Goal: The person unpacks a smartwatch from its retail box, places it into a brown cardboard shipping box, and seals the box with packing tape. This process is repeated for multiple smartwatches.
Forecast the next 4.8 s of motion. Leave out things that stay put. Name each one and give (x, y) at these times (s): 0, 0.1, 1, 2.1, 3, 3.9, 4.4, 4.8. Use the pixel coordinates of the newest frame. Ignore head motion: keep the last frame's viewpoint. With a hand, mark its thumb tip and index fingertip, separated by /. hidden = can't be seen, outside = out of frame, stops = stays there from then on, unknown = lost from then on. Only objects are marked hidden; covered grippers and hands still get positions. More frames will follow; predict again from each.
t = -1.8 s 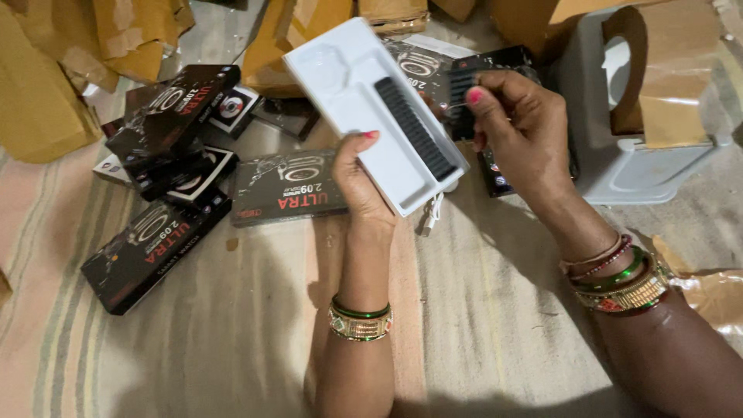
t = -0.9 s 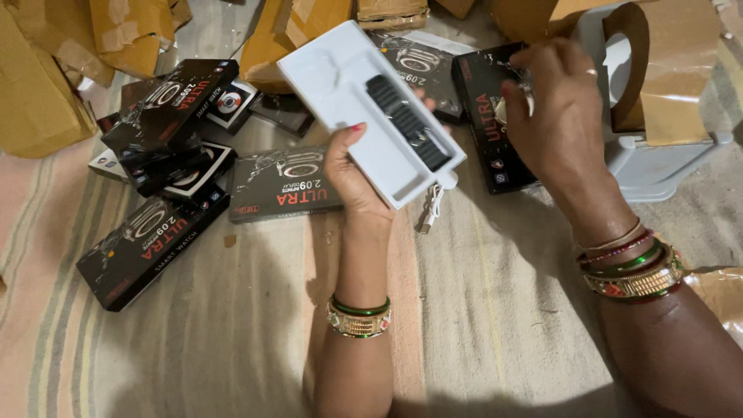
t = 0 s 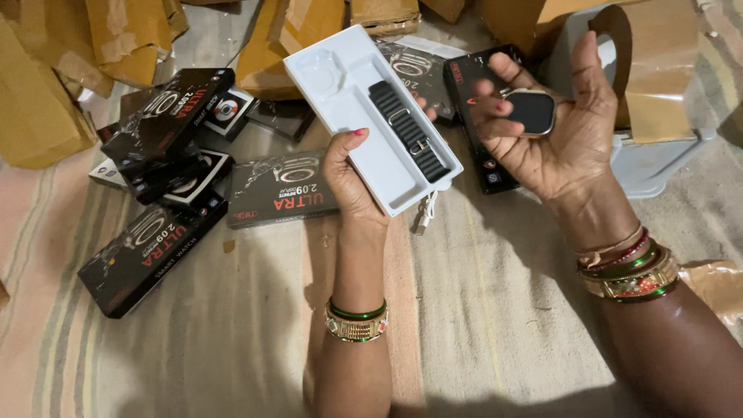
white plastic tray: (371, 120) (383, 119) (448, 149) (473, 156) (352, 123) (309, 128) (343, 125) (327, 130)
black watch strap with buckle: (411, 132) (420, 136) (467, 175) (507, 195) (390, 132) (348, 129) (380, 131) (362, 133)
smartwatch body: (528, 113) (528, 110) (517, 110) (445, 88) (299, 84) (253, 101) (289, 90) (268, 101)
white charging cable: (427, 209) (427, 209) hidden hidden (480, 97) (336, 156) (365, 160) (342, 163)
black Ultra smartwatch box: (482, 122) (482, 122) (482, 122) (482, 122) (482, 122) (480, 76) (462, 94) (440, 150)
left hand: (359, 135)/(395, 88) (364, 131)/(403, 89) (429, 132)/(444, 133) (453, 149)/(465, 156) (316, 117)/(331, 102) (260, 125)/(281, 100) (291, 119)/(317, 100) (272, 126)/(299, 103)
right hand: (601, 32)/(506, 64) (601, 38)/(503, 60) (534, 44)/(515, 78) (459, 82)/(468, 91) (490, 102)/(498, 87) (473, 118)/(495, 49) (468, 139)/(492, 85) (451, 83)/(457, 44)

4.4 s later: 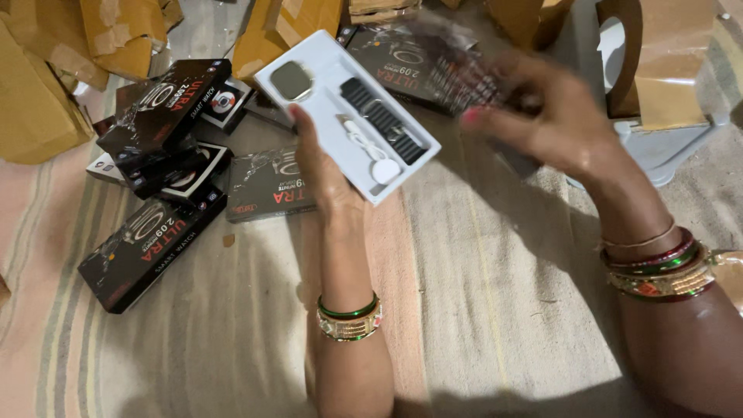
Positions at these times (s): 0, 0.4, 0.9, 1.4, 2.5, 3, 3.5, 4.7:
white plastic tray: (346, 116) (329, 122) (367, 117) (378, 118) (331, 118) (351, 116) hidden hidden
black watch strap with buckle: (384, 122) (366, 124) (401, 125) (410, 126) (382, 125) hidden hidden hidden
smartwatch body: (290, 80) (270, 92) (312, 75) (321, 77) (269, 89) (309, 77) hidden hidden
white charging cable: (369, 151) (352, 156) (383, 155) (393, 155) (372, 161) (395, 168) hidden hidden
black Ultra smartwatch box: (470, 81) (447, 141) (447, 141) (447, 141) (430, 125) (411, 76) (369, 103) outside
folded white paper leaflet: (431, 32) (431, 32) (431, 32) (420, 24) (333, 109) (367, 108) hidden hidden
brown cardboard shipping box: (532, 21) (532, 21) (532, 21) (532, 21) (532, 21) (532, 21) (532, 21) outside
left hand: (292, 109)/(319, 90) (274, 117)/(301, 94) (312, 103)/(342, 87) (324, 101)/(360, 88) (277, 114)/(309, 97) (312, 105)/(341, 87) (314, 107)/(359, 78) outside
right hand: (475, 129)/(500, 72) (457, 71)/(463, 30) outside (454, 37)/(460, 37) (428, 193)/(438, 96) (427, 141)/(439, 69) (386, 198)/(387, 87) outside

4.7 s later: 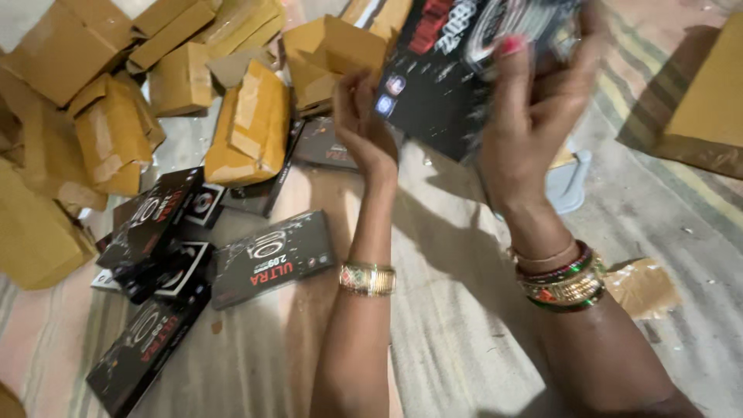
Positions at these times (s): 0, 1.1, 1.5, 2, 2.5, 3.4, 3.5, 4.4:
black Ultra smartwatch box: (476, 58) (596, 288) (243, 386) (391, 393) (394, 323) (404, 333) (414, 355) (414, 366)
brown cardboard shipping box: (337, 64) (402, 275) (409, 308) (421, 332) (394, 298) (402, 304) (399, 299) (404, 320)
left hand: (359, 79)/(362, 65) (311, 332)/(282, 322) (358, 316)/(349, 327) (370, 365)/(306, 299) (358, 368)/(312, 287) (402, 319)/(352, 262) (400, 314)/(345, 255) (355, 316)/(292, 274)
right hand: (526, 50)/outside (593, 171)/(631, 97) (368, 271)/(333, 225) (416, 281)/(354, 258) (407, 241)/(389, 243) (424, 302)/(380, 218) (420, 284)/(384, 227) (452, 272)/(467, 185)

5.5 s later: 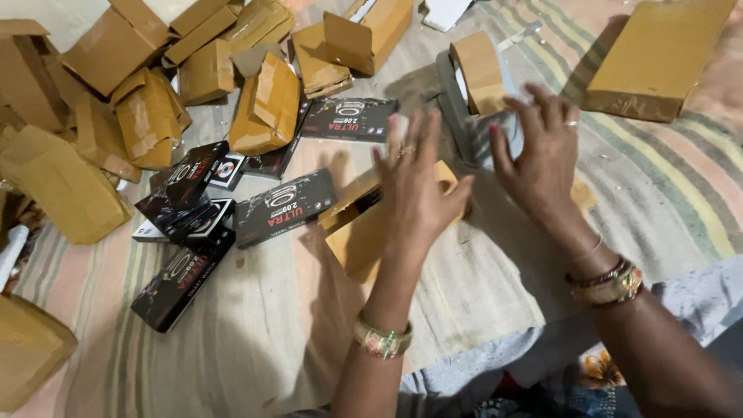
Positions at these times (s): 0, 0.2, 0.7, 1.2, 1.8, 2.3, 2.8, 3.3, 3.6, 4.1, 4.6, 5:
piece of brown packing tape: hidden hidden (504, 114) (544, 129) (408, 156) (388, 200) (406, 122) (400, 136) (411, 102) (397, 94) (371, 134) (379, 149)
left hand: (466, 183)/(430, 115) (479, 139)/(482, 54) (463, 130)/(493, 83) (462, 150)/(434, 85) (375, 208)/(370, 197) (398, 221)/(361, 200) (355, 220)/(321, 203) (357, 215)/(319, 200) (347, 223)/(319, 201) (325, 218)/(316, 204) (378, 224)/(340, 200) (419, 237)/(367, 201)
right hand: (498, 134)/(509, 108) (499, 97)/(514, 98) (510, 124)/(519, 133) (550, 132)/(557, 136) (414, 159)/(426, 156) (389, 197)/(394, 188) (408, 126)/(409, 133) (402, 134)/(408, 142) (418, 104)/(417, 116) (402, 93)/(404, 104) (376, 131)/(382, 135) (378, 148)/(385, 152)

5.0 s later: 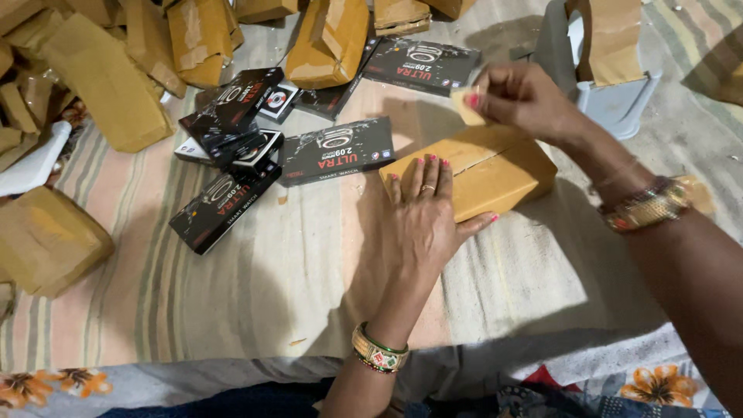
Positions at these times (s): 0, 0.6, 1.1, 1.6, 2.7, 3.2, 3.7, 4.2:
brown cardboard shipping box: (470, 174) (463, 179) (472, 173) (476, 167) (484, 177) (456, 188) (476, 164) (491, 164)
piece of brown packing tape: (468, 106) (459, 161) hidden hidden hidden (458, 181) hidden hidden
left hand: (492, 214)/(439, 164) (489, 221)/(439, 167) (479, 214)/(411, 152) (476, 215)/(371, 160) (425, 198)/(369, 177) (423, 195)/(414, 188) (418, 218)/(417, 182) (422, 229)/(409, 186)
right hand: (468, 104)/(473, 110) (465, 169)/(476, 78) (446, 180)/(451, 137) (383, 181)/(376, 136) (382, 199)/(376, 159) (496, 129)/(507, 101) (576, 126)/(552, 114) (416, 213)/(405, 175)

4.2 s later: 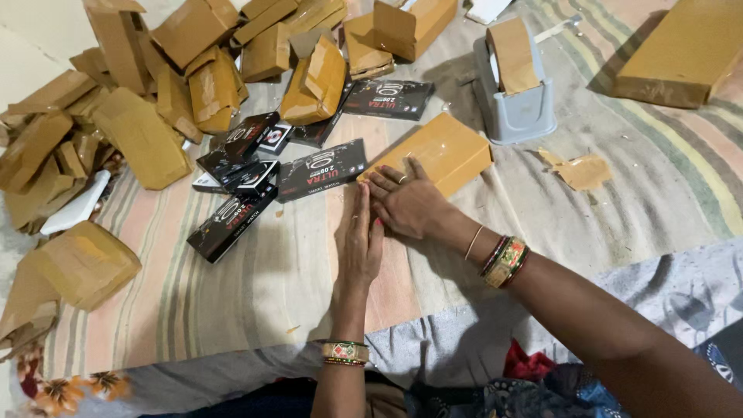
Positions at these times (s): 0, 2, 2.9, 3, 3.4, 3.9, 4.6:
black Ultra smartwatch box: (322, 170) (322, 170) (356, 159) (367, 151) (366, 151) (365, 147) (382, 143)
left hand: (378, 219)/(364, 185) (381, 198)/(352, 179) (372, 156)/(316, 138) (388, 151)/(333, 125) (332, 145)/(328, 144) (333, 156)/(360, 141) (328, 147)/(352, 144)
right hand: (378, 210)/(368, 182) (588, 44)/(601, 22) (380, 156)/(377, 176) (394, 137)/(389, 169) (387, 159)/(385, 159) (363, 192)/(353, 144) (402, 142)/(401, 144)

